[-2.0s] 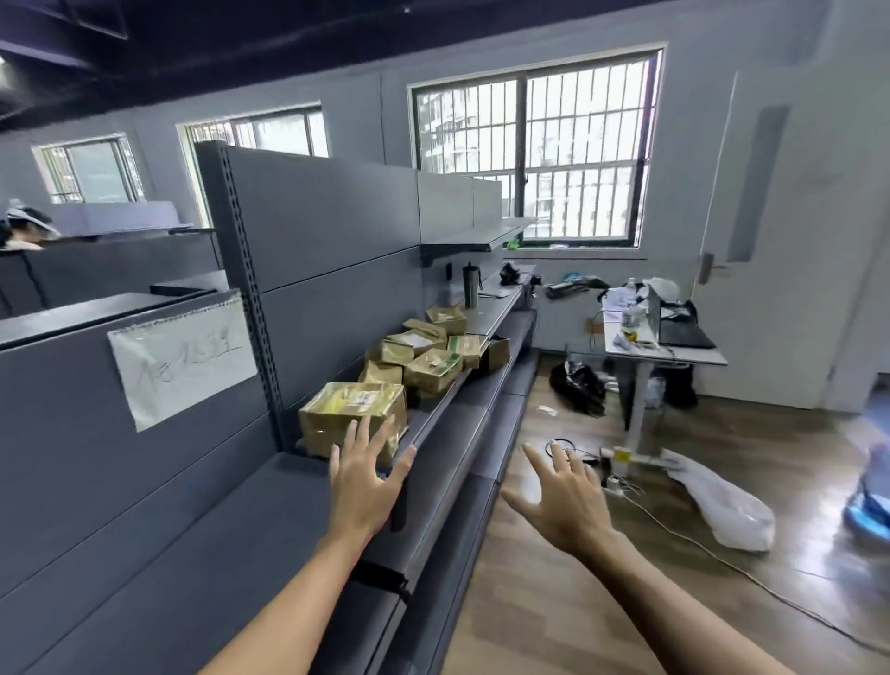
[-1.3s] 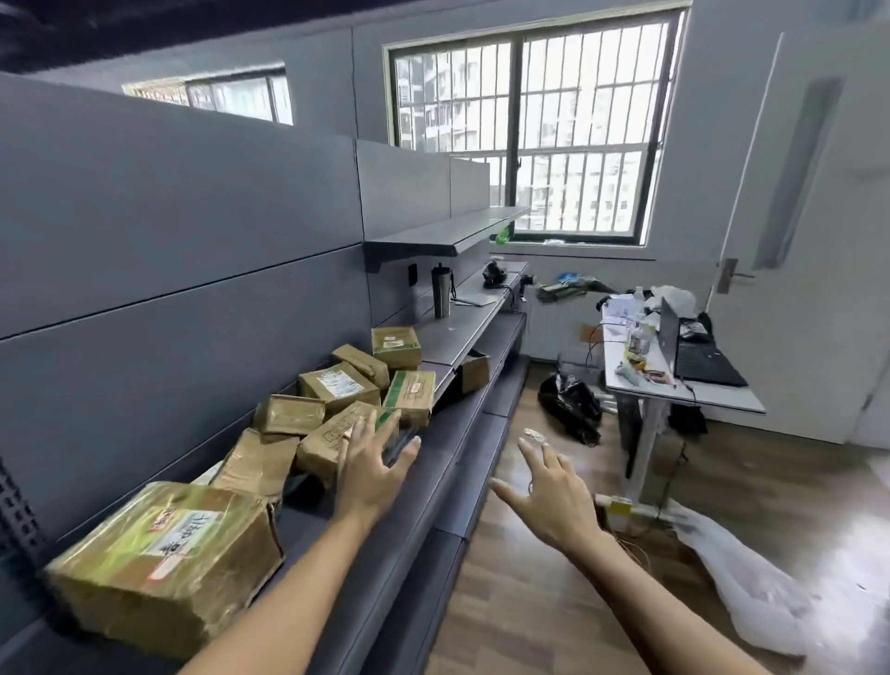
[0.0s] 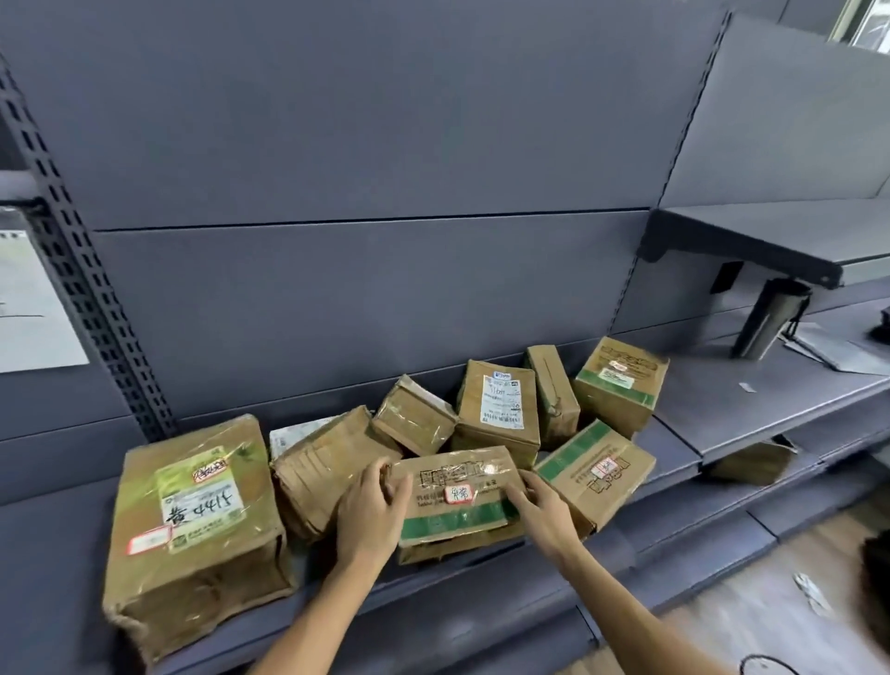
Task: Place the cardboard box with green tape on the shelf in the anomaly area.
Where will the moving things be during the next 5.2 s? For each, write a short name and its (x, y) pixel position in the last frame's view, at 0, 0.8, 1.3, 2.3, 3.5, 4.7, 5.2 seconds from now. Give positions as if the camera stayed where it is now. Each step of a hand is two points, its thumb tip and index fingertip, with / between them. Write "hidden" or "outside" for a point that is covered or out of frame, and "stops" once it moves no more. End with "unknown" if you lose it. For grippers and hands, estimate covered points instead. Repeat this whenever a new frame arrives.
flat cardboard box with green tape: (453, 501) (481, 313) (451, 293) hidden hidden hidden hidden
left hand: (406, 475)/(390, 462) (401, 285)/(386, 256) (361, 268)/(335, 226) unknown
right hand: (505, 484)/(515, 473) (539, 318)/(547, 290) (506, 298)/(516, 267) unknown

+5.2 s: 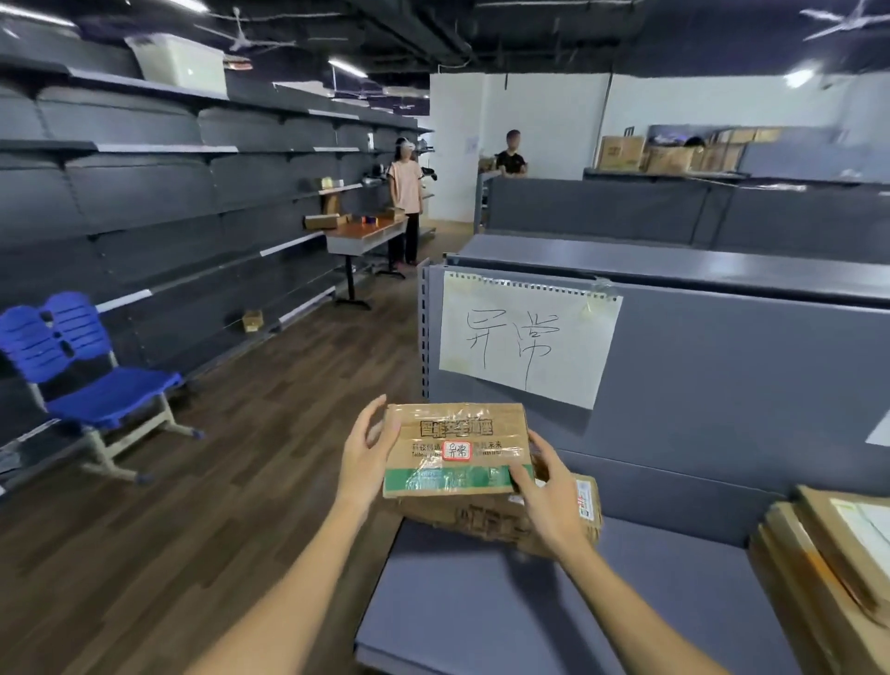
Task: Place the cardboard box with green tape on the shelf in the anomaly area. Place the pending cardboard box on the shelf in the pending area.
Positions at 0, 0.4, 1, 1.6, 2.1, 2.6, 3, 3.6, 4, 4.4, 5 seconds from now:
flat cardboard box with green tape: (456, 450) (436, 548) (442, 546) (445, 548) (441, 551) (441, 551) hidden hidden hidden hidden hidden
left hand: (398, 417)/(391, 401) (385, 508)/(389, 506) (399, 517)/(402, 509) (399, 513)/(399, 508) (403, 464)/(384, 436) (689, 486)/(646, 428) outside unknown
right hand: (512, 457)/(520, 430) (488, 570)/(503, 532) (483, 560)/(498, 548) (484, 557)/(501, 545) (517, 537)/(554, 514) outside unknown

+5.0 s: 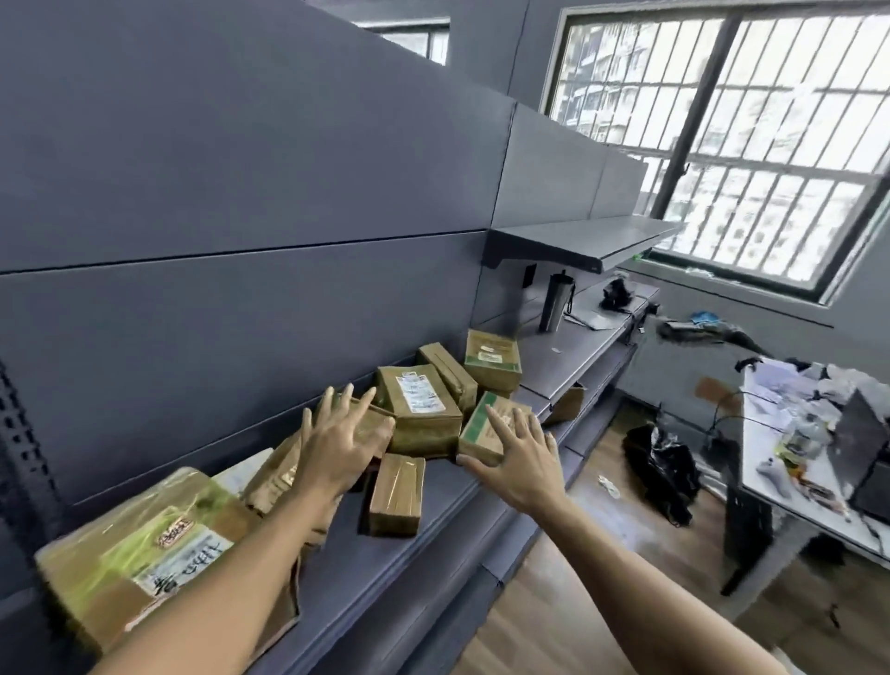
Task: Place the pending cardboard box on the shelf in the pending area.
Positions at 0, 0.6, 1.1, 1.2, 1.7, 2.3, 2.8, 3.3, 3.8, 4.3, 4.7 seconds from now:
large cardboard box with yellow-green label: (160, 564) (160, 564) (160, 564) (160, 564) (180, 571) (156, 406) (208, 390) (241, 399) (241, 406) (243, 406) (171, 466)
left hand: (387, 418)/(371, 385) (298, 406)/(256, 400) (115, 539)/(40, 565) (106, 566)/(16, 606) (127, 589)/(161, 578) (115, 444)/(141, 427) (169, 381)/(114, 387) (172, 340)/(133, 354) (159, 361)/(141, 357) (177, 342)/(122, 363) (101, 409)/(12, 417)
right hand: (460, 451)/(490, 401) (387, 401)/(388, 372) (297, 471)/(261, 430) (289, 498)/(249, 454) (266, 541)/(228, 500) (261, 418)/(240, 379) (300, 395)/(280, 392) (339, 373)/(319, 387) (332, 377)/(309, 381) (331, 390)/(309, 398) (284, 439)/(247, 438)

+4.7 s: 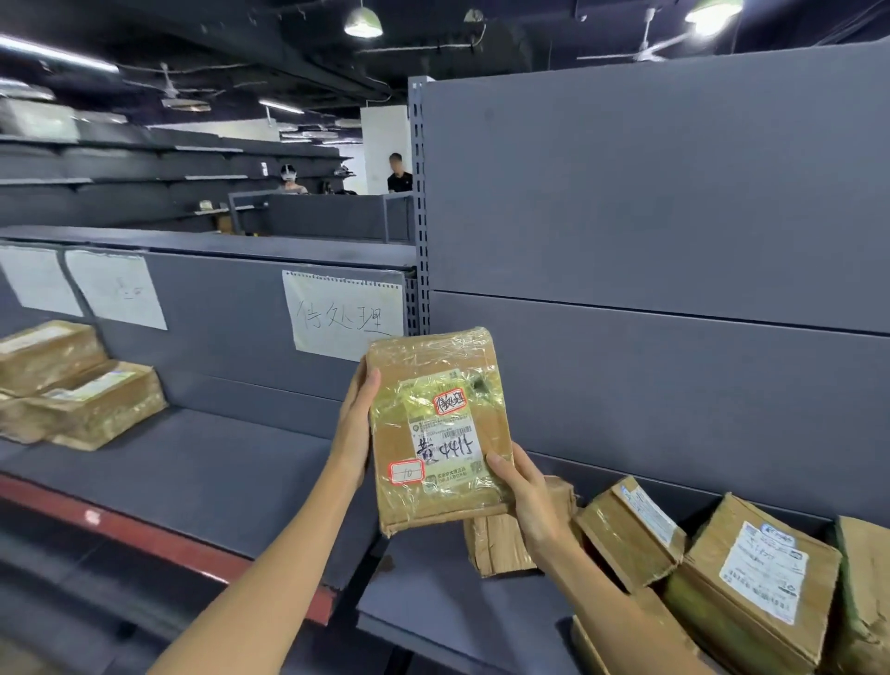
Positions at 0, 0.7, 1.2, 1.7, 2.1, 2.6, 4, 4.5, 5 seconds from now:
large cardboard box with yellow-green label: (439, 429) (260, 468) (243, 447) (301, 426) (321, 430) (357, 466) (379, 445) stops
left hand: (384, 365)/(381, 356) (175, 413)/(217, 405) (169, 391)/(205, 387) (245, 360)/(271, 356) (255, 357)/(294, 359) (321, 410)/(333, 415) (431, 488)/(480, 461) (657, 625)/(660, 577) (747, 538)/(720, 506)
right hand: (485, 457)/(480, 442) (287, 489)/(306, 477) (253, 461)/(265, 461) (300, 435)/(304, 442) (312, 445)/(311, 449) (343, 456)/(339, 473) (494, 622)/(612, 674) outside (825, 665)/outside

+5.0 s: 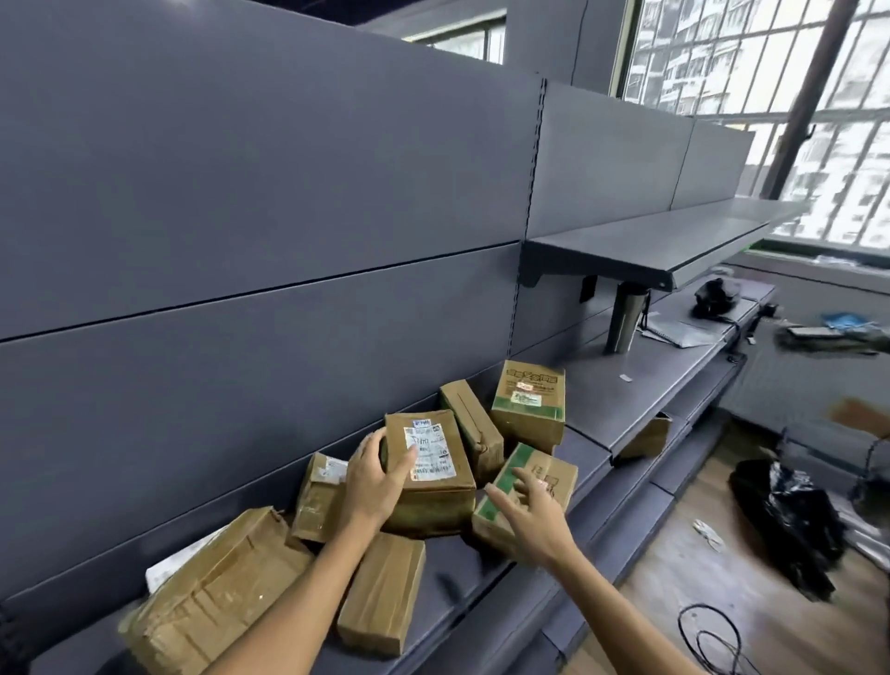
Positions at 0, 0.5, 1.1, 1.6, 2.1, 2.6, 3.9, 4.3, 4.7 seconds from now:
cardboard box with white label and blue sticker: (427, 466) (426, 465) (429, 414) (403, 362) (394, 377) (396, 398) (381, 343) (375, 349) (263, 401)
left hand: (419, 443)/(391, 431) (403, 409)/(385, 419) (395, 350)/(383, 379) (360, 304)/(351, 309) (344, 334)/(326, 331) (328, 334)/(332, 345) (345, 328)/(300, 301) (341, 335)/(296, 309) (201, 401)/(151, 375)
right hand: (485, 488)/(509, 469) (457, 462)/(456, 467) (467, 425)/(467, 411) (451, 385)/(451, 358) (441, 396)/(422, 387) (442, 357)/(428, 364) (420, 311)/(389, 331) (415, 318)/(386, 334) (312, 346)/(276, 352)

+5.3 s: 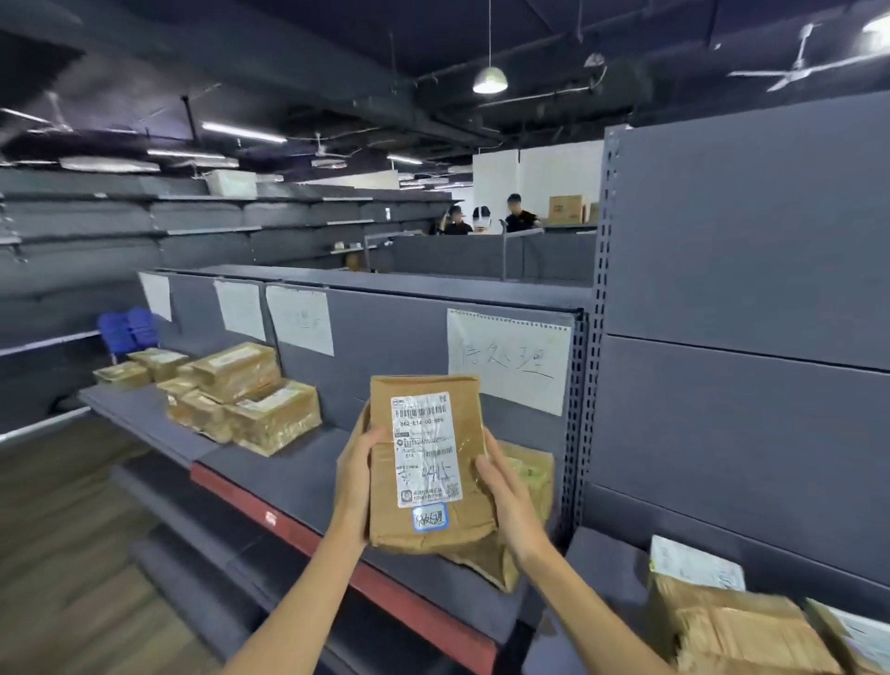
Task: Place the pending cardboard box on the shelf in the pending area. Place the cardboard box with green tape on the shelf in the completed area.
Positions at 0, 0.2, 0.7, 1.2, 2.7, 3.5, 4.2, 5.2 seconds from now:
cardboard box with white label and blue sticker: (430, 461) (336, 457) (343, 414) (385, 399) (437, 482) (401, 462) hidden hidden
left hand: (385, 430)/(393, 411) (297, 430)/(309, 420) (318, 389)/(329, 382) (367, 367)/(379, 367) (425, 441)/(432, 458) (434, 401)/(446, 391) outside outside
right hand: (467, 451)/(474, 424) (368, 449)/(380, 424) (369, 409)/(379, 396) (412, 399)/(420, 391) (432, 451)/(480, 444) (458, 461)/(506, 447) unknown

